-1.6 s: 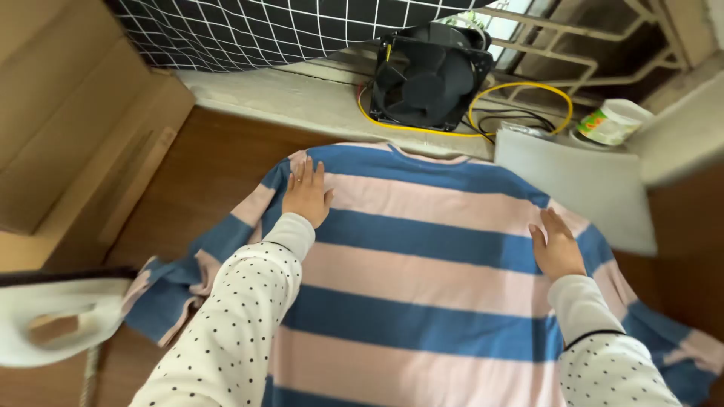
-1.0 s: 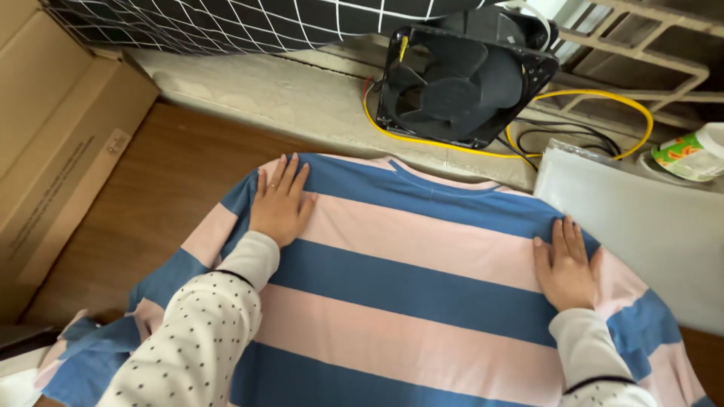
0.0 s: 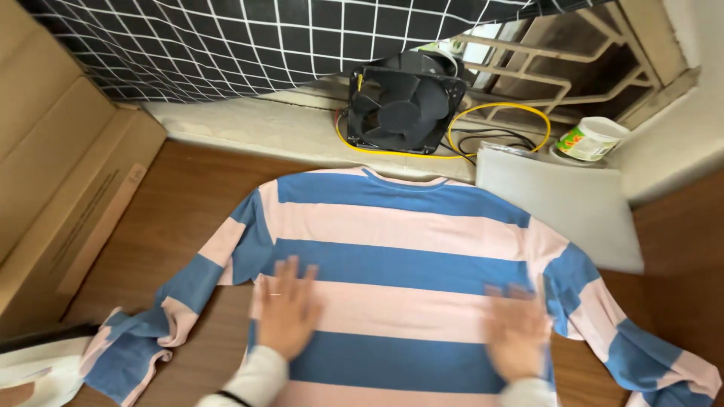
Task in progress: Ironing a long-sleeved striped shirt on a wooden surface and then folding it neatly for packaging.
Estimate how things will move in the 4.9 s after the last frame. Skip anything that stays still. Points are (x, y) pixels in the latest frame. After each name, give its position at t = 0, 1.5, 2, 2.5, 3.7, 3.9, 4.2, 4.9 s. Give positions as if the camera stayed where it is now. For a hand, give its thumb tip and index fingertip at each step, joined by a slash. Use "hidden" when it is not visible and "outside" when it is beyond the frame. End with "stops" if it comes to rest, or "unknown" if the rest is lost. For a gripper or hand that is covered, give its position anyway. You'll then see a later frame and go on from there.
white corded clothes iron: (43, 367) (101, 304) outside (357, 288) (527, 255) (521, 262) (528, 254) (403, 230)
left hand: (318, 301)/(311, 266) outside/(27, 403) outside (265, 246)/(271, 233) (273, 220)/(271, 196) (323, 211)/(327, 190) (568, 284)/(540, 259) (417, 244)/(415, 229)
right hand: (489, 317)/(491, 286) outside outside (311, 294)/(329, 276) (547, 237)/(559, 245) (580, 257)/(570, 267) (572, 271)/(555, 293) (551, 268)/(544, 277)

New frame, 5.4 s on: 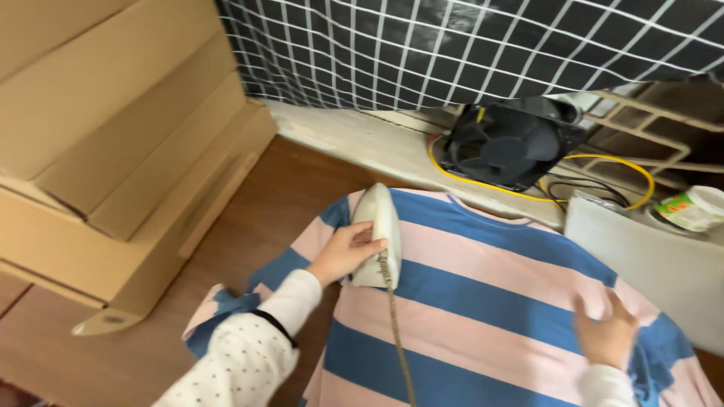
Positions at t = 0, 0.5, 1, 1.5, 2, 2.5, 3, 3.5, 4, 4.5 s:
white corded clothes iron: (376, 237) (372, 267) (471, 332) outside outside (493, 354) (345, 324) (341, 348) outside outside
left hand: (383, 246)/(373, 223) (325, 310)/(328, 283) (351, 296)/(350, 269) (352, 298)/(351, 271) outside (521, 393)/(518, 371) (348, 349)/(349, 317) (282, 385)/(289, 367) outside/(338, 373) outside/(335, 378)
right hand: (577, 299)/(607, 293) (374, 274)/(395, 247) (486, 351)/(498, 329) outside outside outside outside (339, 364)/(363, 326) outside outside

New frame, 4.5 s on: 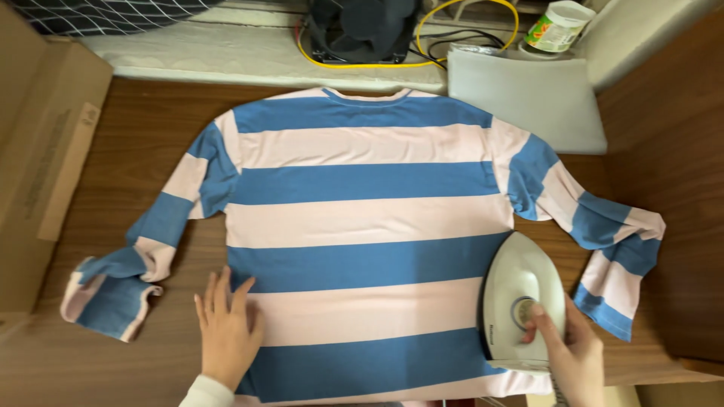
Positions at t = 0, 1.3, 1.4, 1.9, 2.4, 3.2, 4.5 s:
white corded clothes iron: (523, 303) (195, 369) (179, 376) outside outside outside outside
left hand: (258, 314)/(251, 283) (217, 376)/(233, 344) (212, 376)/(231, 342) (155, 361)/(173, 347) (275, 362)/(259, 323) (543, 392)/(525, 358) outside/(384, 386)
right hand: (538, 312)/(549, 295) (538, 321)/(549, 315) (477, 308)/(500, 290) outside/(231, 378) outside/(457, 390) (545, 377)/(536, 359) (543, 372)/(518, 353)

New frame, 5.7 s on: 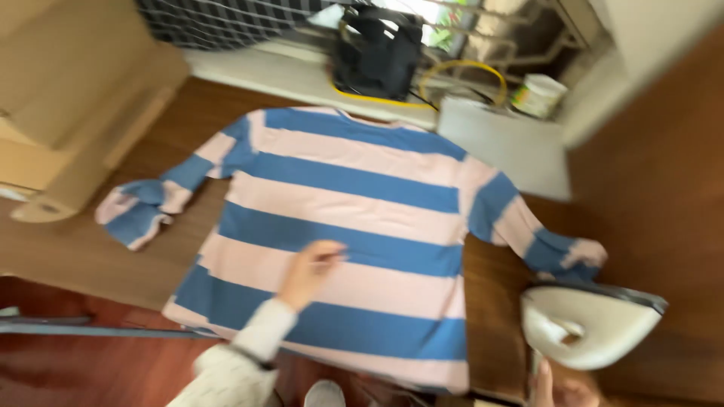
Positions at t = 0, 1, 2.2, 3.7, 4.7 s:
blue and pink striped shirt: (345, 232) (353, 224) (348, 196) stops
white corded clothes iron: (588, 324) (514, 265) (514, 265) (209, 192) (454, 249)
left hand: (338, 261)/(341, 247) (204, 201)/(209, 202) (247, 194)/(229, 169) (208, 238)/(205, 213) (270, 206)/(262, 185)
right hand: (545, 369)/(553, 377) (520, 269)/(516, 267) (455, 246)/(478, 229) (256, 188)/(265, 183) (480, 245)/(476, 246)

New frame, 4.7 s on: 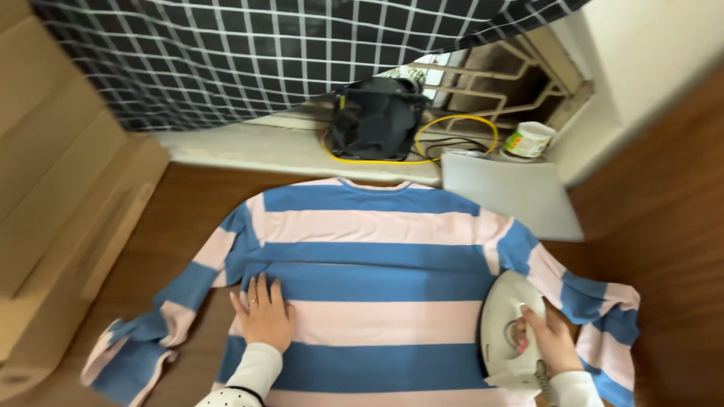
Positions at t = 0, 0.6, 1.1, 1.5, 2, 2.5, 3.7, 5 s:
white corded clothes iron: (512, 330) (523, 338) (354, 324) (247, 330) (215, 350) (368, 406) outside outside
left hand: (288, 306)/(275, 282) (546, 352)/(542, 353) (353, 328)/(341, 316) (245, 324)/(244, 314) (183, 402)/(189, 379) (239, 401)/(234, 375) outside/(372, 405) outside
right hand: (527, 311)/(520, 309) (568, 366)/(544, 360) (493, 367)/(498, 356) (457, 338)/(467, 313) (230, 343)/(249, 311) outside/(398, 372) outside/(517, 393) outside

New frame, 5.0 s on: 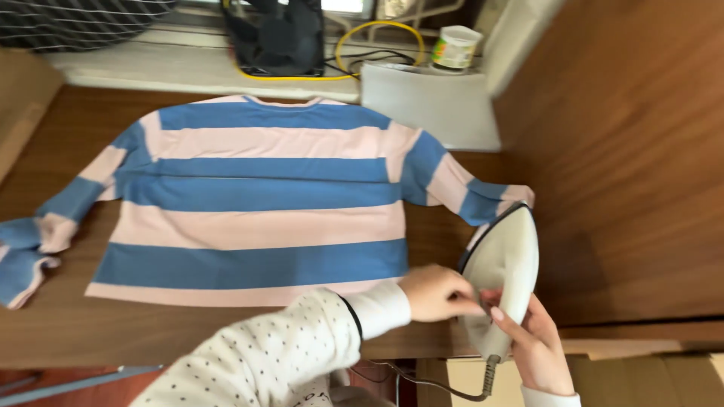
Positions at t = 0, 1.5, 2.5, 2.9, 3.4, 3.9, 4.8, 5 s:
blue and pink striped shirt: (262, 194) (134, 211) (115, 190) stops
white corded clothes iron: (500, 280) (457, 258) (457, 258) (457, 258) (511, 279) (214, 152) (340, 201) (429, 246)
left hand: (478, 311)/(467, 309) (183, 169)/(189, 159) (275, 190)/(270, 159) (217, 165)/(211, 137) (197, 167)/(190, 147) (196, 167)/(190, 148) (189, 168)/(181, 144) (191, 168)/(183, 145)
right hand: (497, 314)/(491, 292) (412, 223)/(419, 207) (290, 204)/(301, 176) (445, 258)/(466, 244) (533, 318)/(556, 321) (285, 177)/(293, 181) (403, 217)/(399, 231) (487, 250)/(477, 270)

